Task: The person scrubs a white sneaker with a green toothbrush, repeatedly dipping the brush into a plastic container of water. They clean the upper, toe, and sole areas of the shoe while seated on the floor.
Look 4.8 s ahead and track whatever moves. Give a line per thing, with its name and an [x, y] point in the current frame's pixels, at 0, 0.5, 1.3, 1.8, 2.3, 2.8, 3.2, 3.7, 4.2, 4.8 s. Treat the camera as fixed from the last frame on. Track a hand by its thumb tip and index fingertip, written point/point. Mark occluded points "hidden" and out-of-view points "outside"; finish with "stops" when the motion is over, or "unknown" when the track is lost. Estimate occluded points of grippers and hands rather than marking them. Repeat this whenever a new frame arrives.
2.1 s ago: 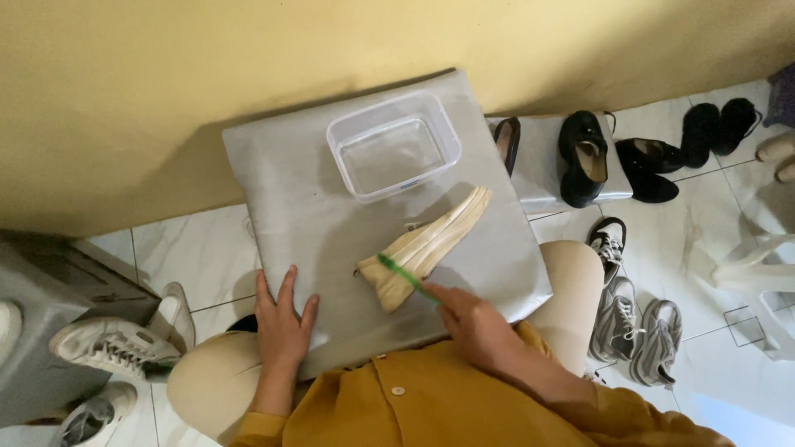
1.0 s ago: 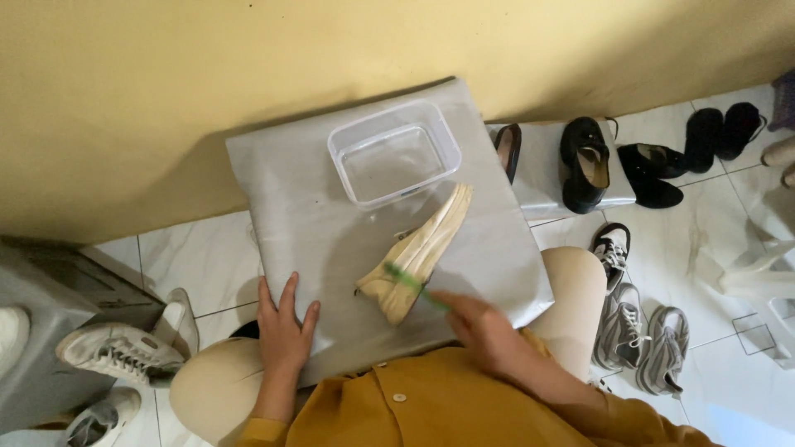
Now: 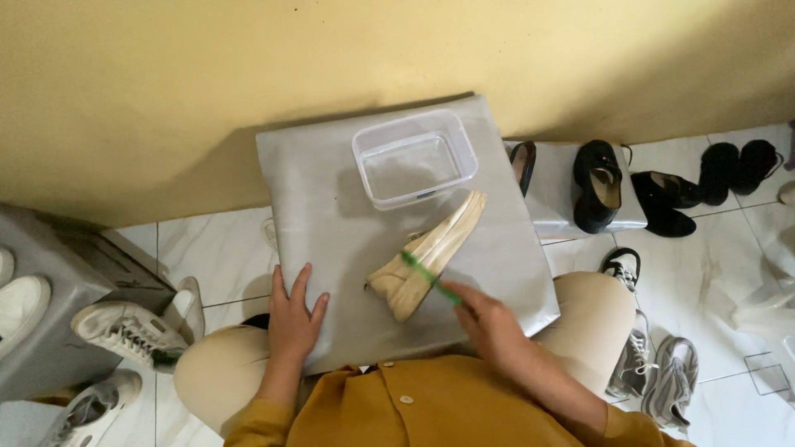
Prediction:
green toothbrush: [435, 279] [429, 291] [501, 205] [493, 217] [480, 242] [463, 257] [478, 243] [477, 259] [517, 213] [487, 228]
left hand: [324, 293]/[307, 264] [320, 292]/[305, 265] [322, 304]/[310, 276] [323, 291]/[312, 260] [324, 268]/[313, 235] [329, 271]/[313, 240] [359, 274]/[355, 253] [386, 315]/[377, 279] [372, 288]/[373, 282] [346, 271]/[330, 236]
right hand: [462, 304]/[446, 279] [463, 312]/[443, 287] [522, 236]/[509, 210] [516, 249]/[498, 226] [507, 271]/[488, 246] [496, 278]/[475, 258] [509, 278]/[493, 256] [511, 293]/[494, 271] [541, 251]/[533, 225] [505, 260]/[498, 245]

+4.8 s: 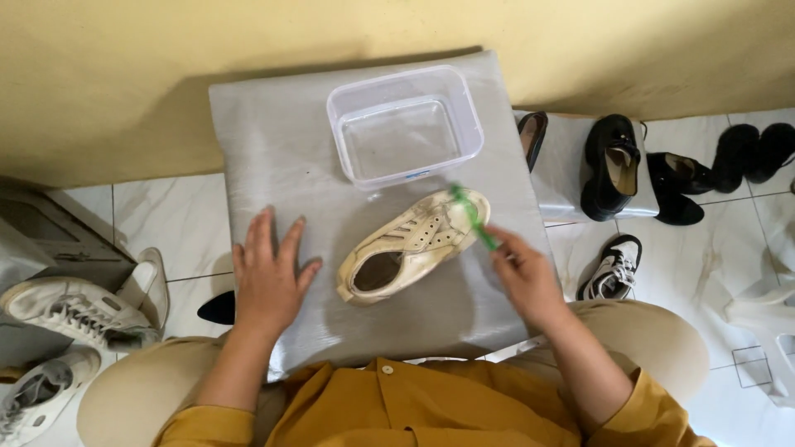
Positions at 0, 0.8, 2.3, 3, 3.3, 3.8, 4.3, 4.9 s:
green toothbrush: [477, 222] [471, 217] [470, 235] [428, 274] [472, 235] [464, 254] [438, 276] [451, 271]
right hand: [494, 260]/[487, 242] [486, 262]/[476, 237] [479, 275]/[468, 239] [456, 301]/[440, 275] [482, 268]/[473, 234] [490, 284]/[477, 252] [470, 306]/[453, 279] [487, 294]/[467, 276]

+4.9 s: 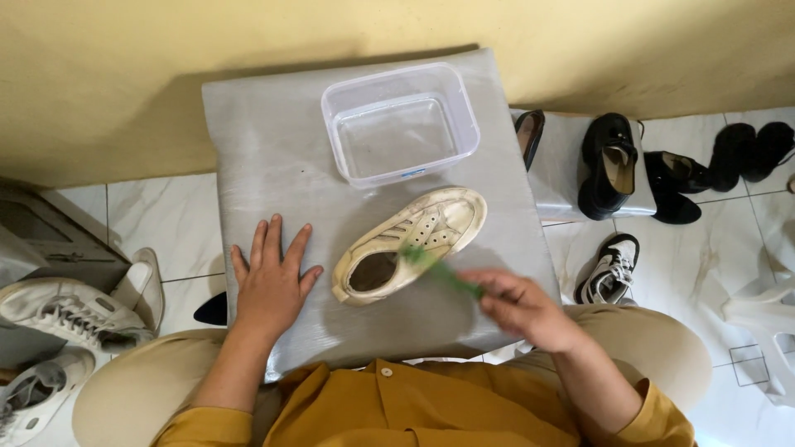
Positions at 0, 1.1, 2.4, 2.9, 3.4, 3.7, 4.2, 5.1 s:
green toothbrush: [445, 274] [471, 234] [477, 244] [494, 220] [479, 224] [424, 300] [411, 293] [417, 285]
right hand: [481, 297]/[461, 279] [486, 267]/[478, 265] [507, 278]/[488, 252] [512, 264]/[501, 236] [493, 266]/[486, 241] [461, 312]/[441, 293] [443, 312]/[427, 295] [456, 307]/[437, 293]

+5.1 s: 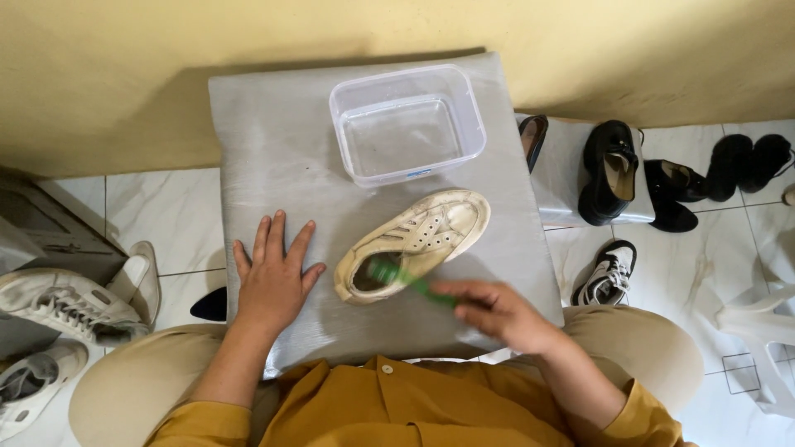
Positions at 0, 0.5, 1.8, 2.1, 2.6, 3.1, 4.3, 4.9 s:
green toothbrush: [419, 286] [450, 253] [459, 255] [434, 319] [434, 281] [443, 270] [454, 242] [430, 269]
right hand: [457, 309]/[438, 295] [480, 283]/[461, 263] [488, 285]/[469, 263] [476, 321]/[454, 307] [471, 299]/[455, 288] [476, 293]/[458, 275] [474, 274]/[464, 246] [460, 291]/[448, 273]

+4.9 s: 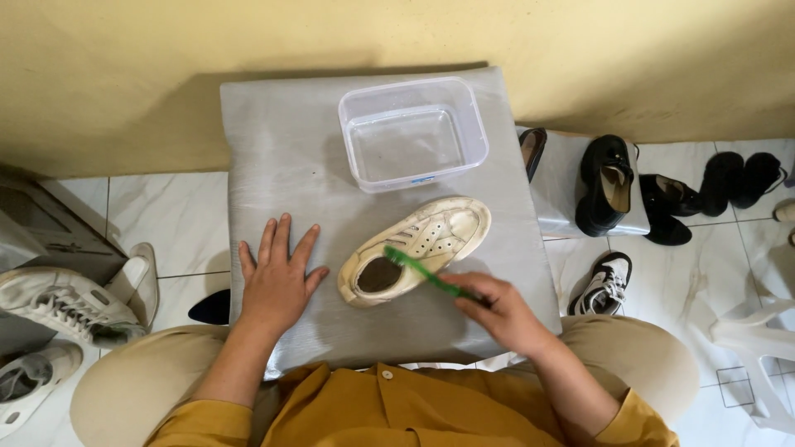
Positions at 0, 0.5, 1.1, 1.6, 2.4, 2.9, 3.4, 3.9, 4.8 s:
green toothbrush: [430, 276] [430, 284] [472, 244] [494, 229] [436, 267] [453, 244] [428, 259] [454, 233] [440, 249]
right hand: [458, 298]/[447, 280] [463, 306]/[445, 284] [485, 284]/[478, 261] [501, 272]/[495, 248] [464, 298]/[452, 275] [470, 277]/[460, 253] [459, 282]/[443, 260] [483, 255]/[466, 238] [475, 257]/[458, 242]

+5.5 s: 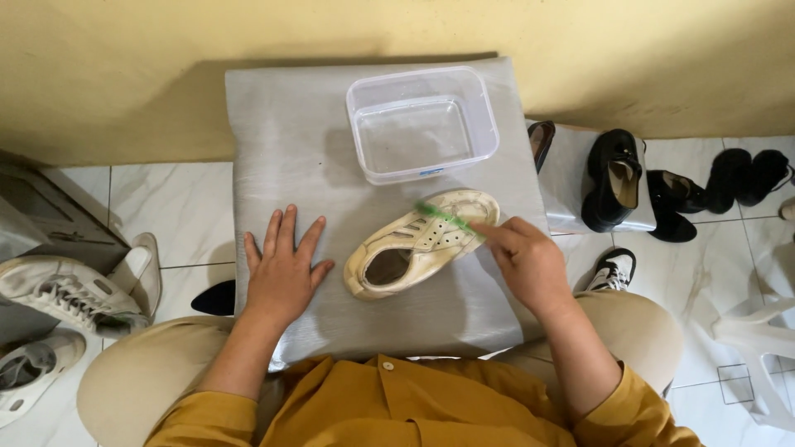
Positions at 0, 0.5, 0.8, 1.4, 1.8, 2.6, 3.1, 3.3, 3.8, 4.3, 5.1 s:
green toothbrush: [456, 222] [440, 237] [436, 243] [424, 268] [429, 264] [487, 220] [454, 245] [447, 247] [431, 234] [435, 234] [433, 241]
left hand: [331, 260]/[322, 221] [331, 262]/[322, 221] [330, 262]/[323, 221] [331, 261]/[322, 220] [336, 257]/[318, 212] [371, 297]/[353, 231] [371, 303]/[357, 234] [373, 304]/[358, 235] [373, 303]/[360, 234] [372, 302]/[359, 234] [320, 254]/[303, 211]
right hand: [491, 246]/[475, 234] [483, 252]/[466, 238] [473, 258]/[456, 245] [461, 278]/[441, 260] [466, 277]/[445, 258] [503, 257]/[493, 233] [482, 271]/[465, 248] [482, 276]/[461, 257] [468, 256]/[450, 240] [482, 250]/[462, 238] [478, 251]/[456, 242]

